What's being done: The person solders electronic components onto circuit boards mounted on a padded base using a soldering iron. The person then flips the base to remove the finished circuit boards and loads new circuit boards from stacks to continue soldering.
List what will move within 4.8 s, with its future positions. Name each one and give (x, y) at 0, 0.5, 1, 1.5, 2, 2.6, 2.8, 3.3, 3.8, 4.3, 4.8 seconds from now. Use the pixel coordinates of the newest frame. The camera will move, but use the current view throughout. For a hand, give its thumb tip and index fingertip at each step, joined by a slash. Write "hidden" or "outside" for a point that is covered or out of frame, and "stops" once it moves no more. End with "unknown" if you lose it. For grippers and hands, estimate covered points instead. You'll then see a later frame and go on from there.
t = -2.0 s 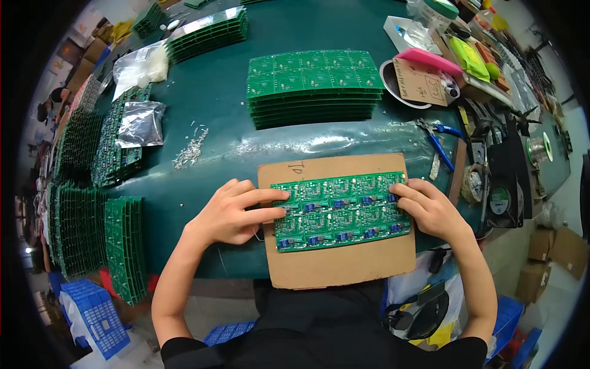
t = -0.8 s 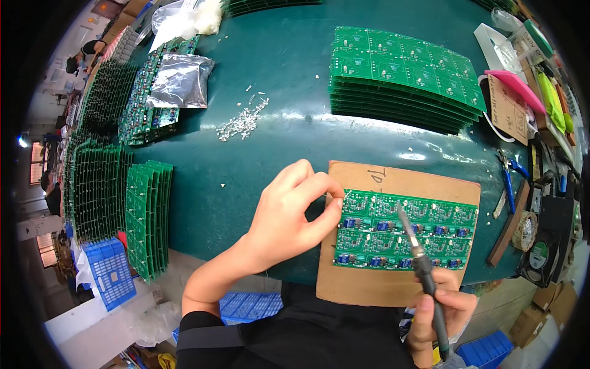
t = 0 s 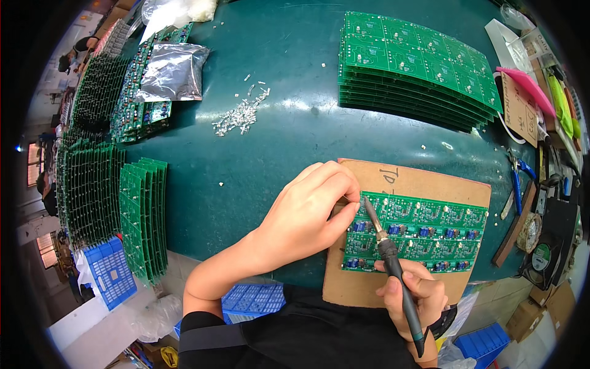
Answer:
soldering iron: (394, 266) (432, 269) (448, 270) (455, 267) (479, 271) (499, 271) (497, 269) (505, 270) (491, 289) (390, 306) (397, 311)
left hand: (348, 205)/(349, 199) (376, 210)/(382, 204) (381, 205)/(388, 199) (410, 209)/(412, 205) (431, 215)/(438, 208) (441, 217)/(449, 210) (460, 218)/(467, 212) (458, 214)/(466, 211) (391, 219)/(402, 215) (338, 234)/(343, 233) (343, 237)/(345, 235)
right hand: (378, 283)/(407, 275) (426, 284)/(446, 282) (438, 288)/(458, 285) (445, 276)/(462, 277) (470, 279)/(484, 280) (493, 282)/(500, 283) (492, 275)/(498, 277) (501, 279)/(504, 281) (479, 304)/(493, 294) (385, 307)/(400, 299) (391, 314)/(407, 305)

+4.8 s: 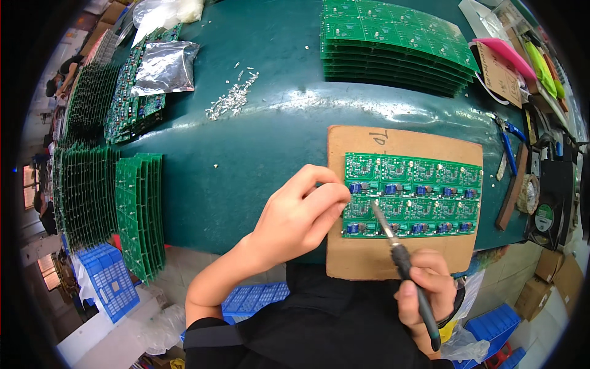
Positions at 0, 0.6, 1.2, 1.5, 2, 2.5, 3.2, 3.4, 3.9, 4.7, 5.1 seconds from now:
soldering iron: (407, 270) (418, 263) (446, 263) (466, 266) (467, 260) (485, 260) (493, 259) (517, 258) (518, 249) (503, 243) (495, 239)
green circuit board panel: (411, 197) (411, 197) (411, 197) (411, 197) (411, 197) (411, 197) (411, 197) (415, 195) (427, 213) (128, 211) (129, 220)
left hand: (340, 204)/(341, 199) (370, 207)/(374, 203) (399, 204)/(406, 202) (405, 208)/(414, 204) (424, 205)/(432, 201) (447, 208)/(453, 201) (444, 209)/(453, 204) (444, 210)/(453, 204) (390, 203)/(385, 190) (139, 244)/(135, 247) (230, 223)/(232, 204)
right hand: (400, 281)/(416, 268) (416, 276)/(429, 263) (442, 271)/(453, 259) (461, 276)/(472, 264) (465, 268)/(474, 257) (485, 269)/(491, 260) (497, 267)/(502, 258) (518, 237)/(523, 230) (521, 237)/(522, 224) (505, 229)/(505, 219) (453, 261)/(472, 250)

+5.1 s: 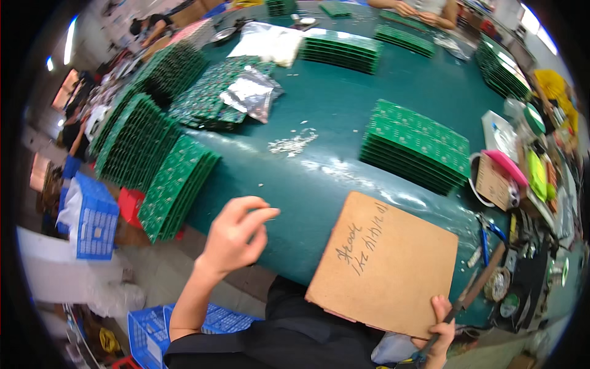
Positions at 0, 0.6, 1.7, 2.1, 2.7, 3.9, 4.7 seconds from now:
cardboard-faced red foam pad: (385, 266) (433, 149) (407, 248) (386, 273) stops
soldering iron: (454, 312) (516, 218) (495, 224) (455, 276) (432, 284) (403, 284) (420, 291)
green circuit board panel: (420, 137) hidden (423, 216) (395, 266) stops
left hand: (261, 226)/(273, 213) (365, 130)/(363, 116) (344, 197)/(358, 181) (331, 238)/(346, 246) (349, 220)/(355, 217) (367, 232)/(371, 227) (389, 243)/(396, 237)
right hand: (414, 323)/(432, 318) (506, 196)/(516, 198) (477, 258)/(489, 249) (441, 293)/(445, 290) (419, 306)/(432, 283) (400, 295)/(407, 280) (417, 301)/(421, 286)

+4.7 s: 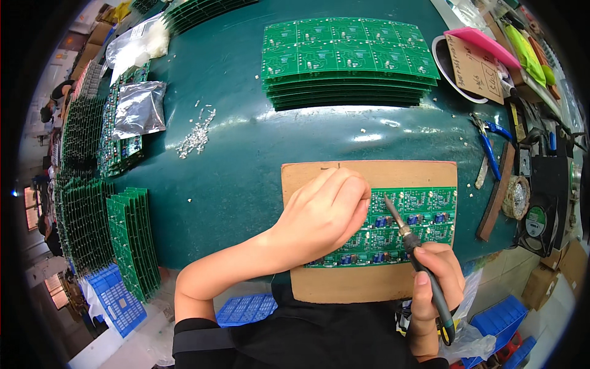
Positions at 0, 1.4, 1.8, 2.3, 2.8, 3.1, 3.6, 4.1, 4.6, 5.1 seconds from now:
soldering iron: (419, 258) (453, 252) (448, 252) (494, 239) (477, 251) (469, 247) (502, 250) (399, 292) (351, 292) (387, 296)
left hand: (358, 201)/(361, 194) (364, 197)/(367, 190) (392, 197)/(396, 192) (393, 199)/(399, 195) (421, 200)/(427, 194) (423, 196)/(428, 190) (420, 196)/(425, 192) (299, 229)/(301, 228) (296, 231)/(297, 232) (323, 240)/(322, 236)
right hand: (418, 273)/(419, 250) (451, 267)/(452, 244) (449, 265)/(449, 244) (493, 255)/(496, 238) (482, 266)/(479, 248) (472, 257)/(469, 241) (501, 246)/(505, 233) (398, 307)/(402, 291) (351, 301)/(349, 286) (386, 308)/(389, 291)

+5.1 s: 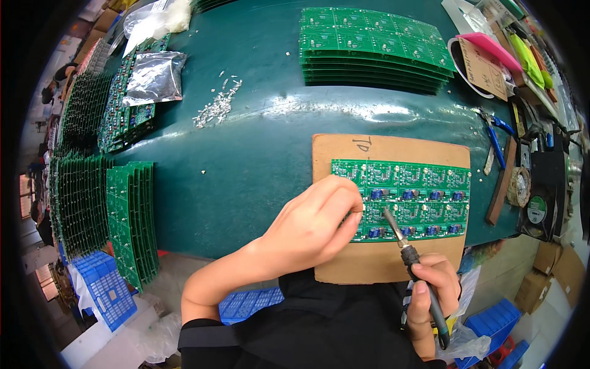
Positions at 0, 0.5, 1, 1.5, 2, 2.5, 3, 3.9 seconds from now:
soldering iron: (417, 269) (416, 270) (436, 265) (463, 265) (470, 264) (478, 260) (513, 237) hidden
green circuit board panel: (400, 202) (400, 202) (400, 202) (400, 202) (400, 202) (400, 202) (404, 201) (90, 227)
left hand: (352, 213)/(354, 207) (362, 210)/(364, 206) (389, 208)/(395, 203) (412, 212)/(420, 207) (418, 214)/(424, 209) (440, 208)/(446, 203) (435, 215)/(444, 209) (108, 240)/(104, 245)
right hand: (416, 282)/(418, 264) (414, 281)/(415, 264) (435, 274)/(436, 259) (464, 276)/(462, 261) (469, 275)/(469, 261) (479, 269)/(476, 256) (511, 248)/(511, 237) (528, 224)/(520, 200)

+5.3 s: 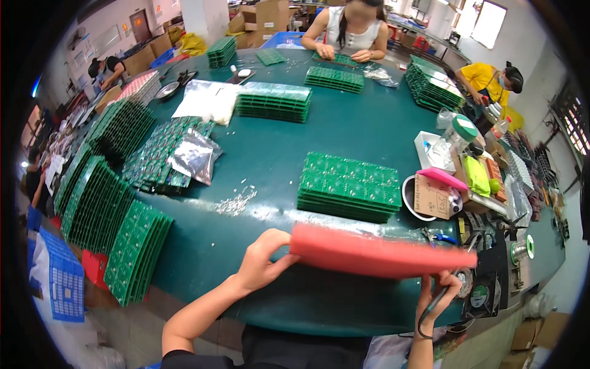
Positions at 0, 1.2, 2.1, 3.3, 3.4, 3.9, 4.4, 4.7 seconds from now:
cardboard-faced red foam pad: (380, 254) (229, 182) (329, 163) (355, 166) (360, 174) (344, 296) (342, 289) (342, 289)
soldering iron: (458, 268) (405, 164) (433, 199) (445, 205) (456, 232) (413, 271) (426, 274) (358, 297)
green circuit board panel: (350, 180) (349, 182) hidden hidden hidden (350, 286) stops
left hand: (293, 253)/(294, 240) (162, 221)/(168, 205) (248, 169)/(250, 155) (287, 185)/(292, 162) (282, 211)/(289, 181) (283, 271)/(300, 278) (274, 264)/(284, 261) (295, 257)/(295, 255)
right hand: (429, 274)/(443, 276) (398, 183)/(398, 172) (412, 194)/(425, 193) (418, 198)/(435, 193) (425, 224)/(441, 212) (401, 293)/(406, 291) (409, 300)/(410, 290) (358, 310)/(362, 293)

